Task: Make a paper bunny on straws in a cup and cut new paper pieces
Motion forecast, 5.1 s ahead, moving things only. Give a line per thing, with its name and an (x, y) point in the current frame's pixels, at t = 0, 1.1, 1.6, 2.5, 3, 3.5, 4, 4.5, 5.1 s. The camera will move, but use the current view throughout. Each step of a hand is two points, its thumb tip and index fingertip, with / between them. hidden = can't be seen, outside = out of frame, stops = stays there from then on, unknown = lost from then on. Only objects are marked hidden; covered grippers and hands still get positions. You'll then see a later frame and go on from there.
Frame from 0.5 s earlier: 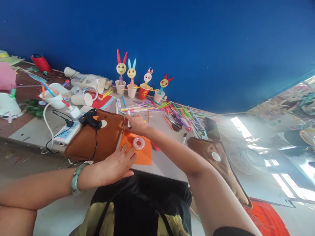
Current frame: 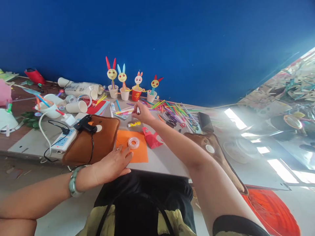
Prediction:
white marker pen: (138, 109) (170, 120) (163, 125) (164, 127) (169, 125) (164, 127) stops
yellow glue stick: (134, 124) (161, 125) (154, 129) (154, 129) (153, 130) (154, 131) (154, 129) (154, 130) (152, 129)
left hand: (129, 168)/(130, 157) (146, 136)/(145, 135) (149, 138)/(147, 135) (153, 134)/(155, 128) (155, 129)/(154, 121) (157, 126)/(155, 125) (153, 127)/(155, 127) (155, 134)/(154, 131) (154, 129)/(152, 129)
right hand: (133, 115)/(135, 111) (161, 126)/(165, 123) (154, 131)/(159, 129) (153, 133)/(160, 130) (159, 130)/(163, 128) (155, 133)/(159, 130) (154, 132)/(160, 129) (153, 135)/(158, 130) (156, 132)/(158, 129)

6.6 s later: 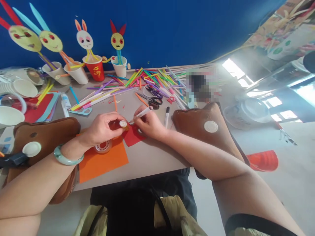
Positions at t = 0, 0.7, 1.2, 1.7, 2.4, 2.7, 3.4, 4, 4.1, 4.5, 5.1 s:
white marker pen: (142, 113) (143, 113) (143, 113) (147, 113) (140, 138) (139, 140) (136, 141) (139, 139) (140, 139) (142, 133) (142, 132)
yellow glue stick: (124, 125) (120, 119) (123, 123) (125, 123) stops
left hand: (122, 127)/(126, 124) (118, 121)/(120, 115) (121, 125)/(126, 120) (126, 125)/(128, 121) (125, 126)/(128, 124) stops
right hand: (136, 119)/(136, 119) (136, 117)/(136, 117) (137, 118)/(137, 118) (139, 119)/(141, 119) (134, 136)/(133, 137) (132, 138)/(135, 139) (131, 140)/(132, 140) (133, 136)/(136, 140) (133, 135)/(135, 139) (134, 133)/(135, 133) (135, 132)/(134, 132)

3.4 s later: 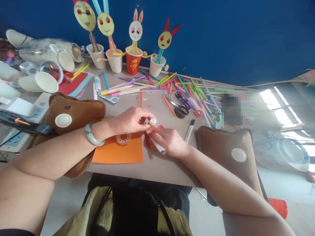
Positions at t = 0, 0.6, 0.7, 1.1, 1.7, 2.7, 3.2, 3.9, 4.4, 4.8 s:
white marker pen: (157, 144) (160, 143) (162, 143) (165, 138) (166, 137) (157, 101) (145, 103) (146, 101) (160, 103) (167, 114)
right hand: (153, 141)/(152, 141) (155, 138)/(157, 142) (155, 137)/(157, 141) (157, 135)/(157, 135) (158, 135)/(156, 134) (146, 108)/(152, 113) (142, 113)/(147, 116) (142, 112)/(145, 115) (149, 111)/(154, 116) (156, 117)/(159, 122)

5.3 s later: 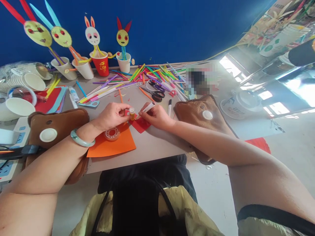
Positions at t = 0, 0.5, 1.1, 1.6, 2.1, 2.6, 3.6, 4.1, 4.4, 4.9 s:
yellow glue stick: (132, 114) (129, 109) (125, 103) (132, 109) (134, 111) (136, 111) (139, 112) stops
left hand: (133, 116)/(132, 115) (128, 112)/(128, 108) (127, 106)/(122, 103) (133, 111)/(131, 107) (135, 113)/(133, 110) (136, 114)/(135, 110) (139, 115)/(140, 111) (128, 115)/(135, 112) stops
right hand: (137, 112)/(144, 115) (145, 108)/(142, 109) (145, 120)/(140, 116) (148, 118)/(143, 112) (148, 118)/(145, 112) (148, 117)/(144, 111) (141, 117)/(142, 110) (143, 116)/(144, 108) (142, 116)/(145, 108) (140, 116)/(144, 110)

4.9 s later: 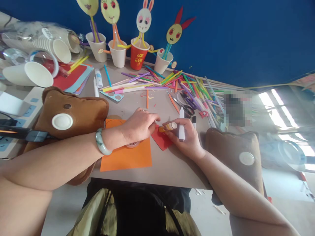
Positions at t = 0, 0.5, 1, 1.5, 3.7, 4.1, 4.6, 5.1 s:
white marker pen: (182, 125) (180, 125) (179, 125) (178, 125) (220, 162) (170, 157) (167, 153) (167, 152)
left hand: (154, 123)/(159, 123) (153, 123)/(158, 123) (153, 123)/(158, 123) (153, 120)/(160, 120) (171, 129)/(168, 127) stops
right hand: (166, 131)/(172, 124) (165, 130)/(170, 124) (165, 130)/(169, 125) (164, 130)/(168, 125) (207, 162)/(195, 138) (165, 160)/(164, 155) (165, 152)/(163, 150) (165, 152)/(165, 152)

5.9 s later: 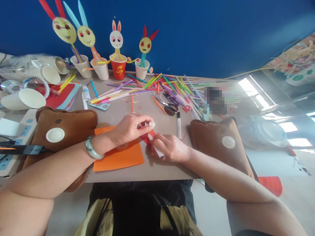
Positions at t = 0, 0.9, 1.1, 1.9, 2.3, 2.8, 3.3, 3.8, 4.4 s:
white marker pen: (157, 148) (169, 134) (171, 124) (166, 127) (166, 130) (166, 132) (172, 117) (153, 103) (139, 107)
right hand: (156, 148)/(156, 150) (162, 133)/(163, 134) (165, 127)/(165, 127) (161, 129)/(162, 129) (162, 132)/(165, 132) (160, 134)/(164, 133) (165, 120)/(166, 118) (149, 111)/(152, 115) (138, 114)/(146, 117)

